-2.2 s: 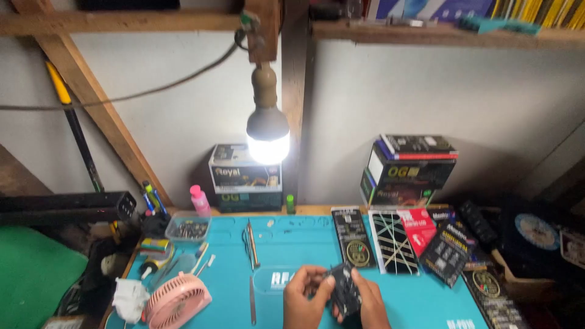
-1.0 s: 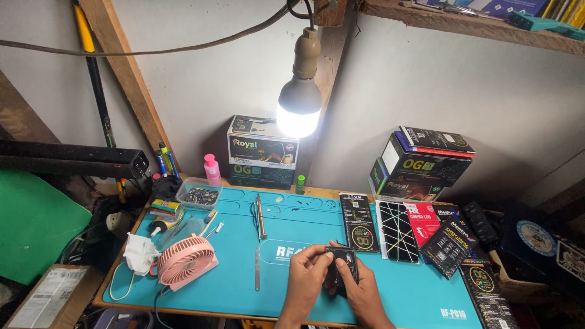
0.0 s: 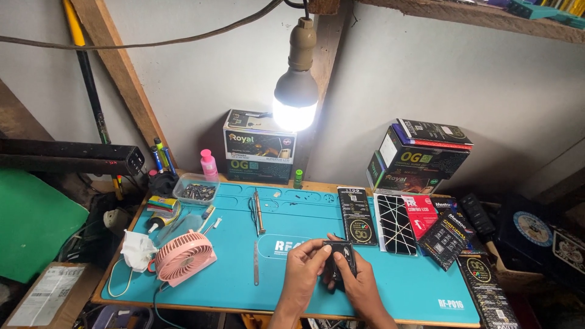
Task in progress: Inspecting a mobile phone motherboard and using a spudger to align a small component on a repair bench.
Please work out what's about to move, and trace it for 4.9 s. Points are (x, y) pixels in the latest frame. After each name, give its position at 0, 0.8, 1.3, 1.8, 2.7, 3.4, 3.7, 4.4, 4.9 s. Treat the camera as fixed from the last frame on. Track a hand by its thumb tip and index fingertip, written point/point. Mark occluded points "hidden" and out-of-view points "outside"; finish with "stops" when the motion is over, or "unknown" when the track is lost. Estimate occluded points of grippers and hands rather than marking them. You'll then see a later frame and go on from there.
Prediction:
black opened phone chassis: (339, 260) (340, 262) (342, 262) (344, 263) (341, 262) (346, 261) (345, 260) (349, 250) (349, 252)
left hand: (329, 247)/(335, 245) (329, 248)/(334, 249) (331, 253)/(338, 254) (331, 255)/(336, 260) (328, 250)/(333, 245) (332, 256)/(338, 253) (331, 255)/(337, 254) (338, 258)/(338, 247) (340, 258)/(339, 252)
right hand: (335, 254)/(327, 235) (336, 254)/(328, 235) (338, 254)/(328, 239) (339, 255)/(327, 242) (335, 256)/(329, 235) (341, 253)/(335, 256) (341, 253)/(333, 246) (349, 250)/(347, 257) (349, 250)/(349, 261)

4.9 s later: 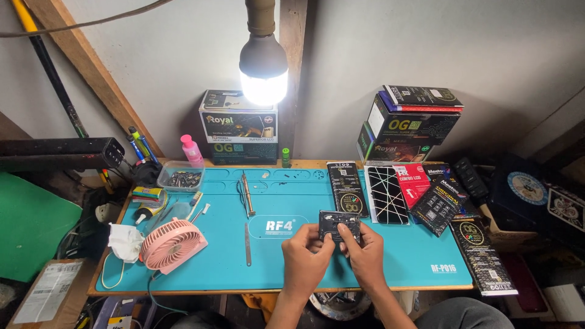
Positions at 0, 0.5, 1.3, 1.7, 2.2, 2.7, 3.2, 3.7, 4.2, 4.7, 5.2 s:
left hand: (330, 235)/(329, 229) (333, 233)/(328, 232) (336, 241)/(329, 243) (333, 242)/(327, 248) (329, 241)/(326, 246) (323, 236)/(325, 231) (323, 237)/(317, 220) (323, 236)/(322, 222) (323, 235)/(322, 220) (321, 237)/(322, 222) (327, 230)/(326, 218)
right hand: (340, 226)/(340, 236) (340, 227)/(339, 238) (344, 225)/(344, 236) (341, 228)/(341, 238) (340, 229)/(338, 245) (335, 230)/(333, 230) (331, 234)/(339, 242) (332, 235)/(343, 245) (333, 234)/(345, 245) (332, 234)/(344, 245) (333, 232)/(329, 220)

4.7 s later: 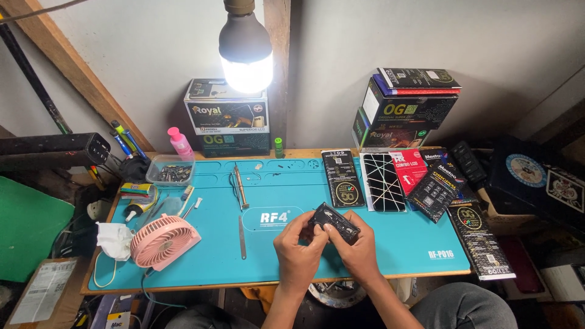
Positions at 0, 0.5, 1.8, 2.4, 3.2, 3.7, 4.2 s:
right hand: (327, 225)/(340, 236) (328, 223)/(324, 211) (328, 222)/(328, 234) (326, 226)/(325, 235) (326, 224)/(325, 236) (323, 226)/(323, 241) (322, 227)/(324, 242)

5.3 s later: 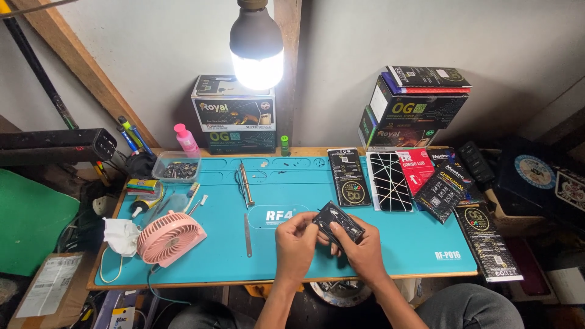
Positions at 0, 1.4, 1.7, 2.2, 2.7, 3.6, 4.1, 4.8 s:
black opened phone chassis: (338, 225) (340, 223) (338, 223) (343, 215) (352, 211) (340, 215) (324, 216) (310, 222)
left hand: (315, 226)/(327, 220) (309, 225)/(319, 208) (321, 217)/(312, 219) (316, 219)/(317, 225) (346, 308)/(336, 309) (314, 217)/(307, 200) (312, 218)/(307, 219) (298, 211)/(296, 206)
right hand: (331, 224)/(331, 236) (334, 222)/(330, 229) (330, 224)/(327, 239) (338, 214)/(333, 220) (348, 210)/(343, 216) (338, 219)/(338, 214) (331, 210)/(322, 208) (331, 215)/(327, 191)

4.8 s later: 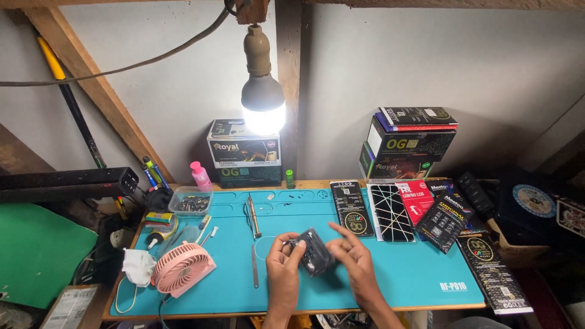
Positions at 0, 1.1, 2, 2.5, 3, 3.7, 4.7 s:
black opened phone chassis: (314, 252) (328, 247) (326, 249) (333, 246) stops
left hand: (302, 242)/(300, 237) (314, 253)/(319, 251) (315, 251)/(322, 250) stops
right hand: (333, 246)/(330, 222) (334, 243)/(331, 249) (327, 247)/(324, 242) (327, 249)/(330, 236) stops

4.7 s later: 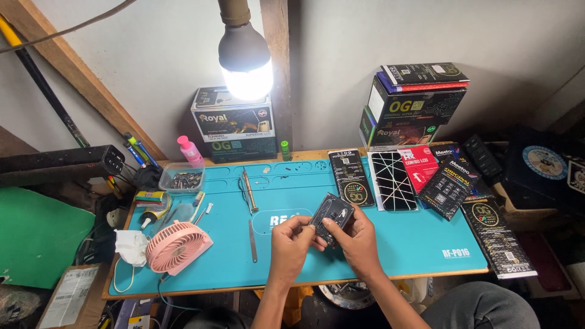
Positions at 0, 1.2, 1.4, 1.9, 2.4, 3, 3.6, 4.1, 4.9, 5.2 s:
right hand: (326, 220)/(329, 206) (326, 220)/(335, 217) (326, 219)/(336, 217) (327, 219)/(336, 218) (327, 220)/(335, 219) (324, 221)/(334, 222) (334, 214)/(344, 215) (325, 222)/(338, 223) (324, 224)/(341, 228) (321, 223)/(333, 224)

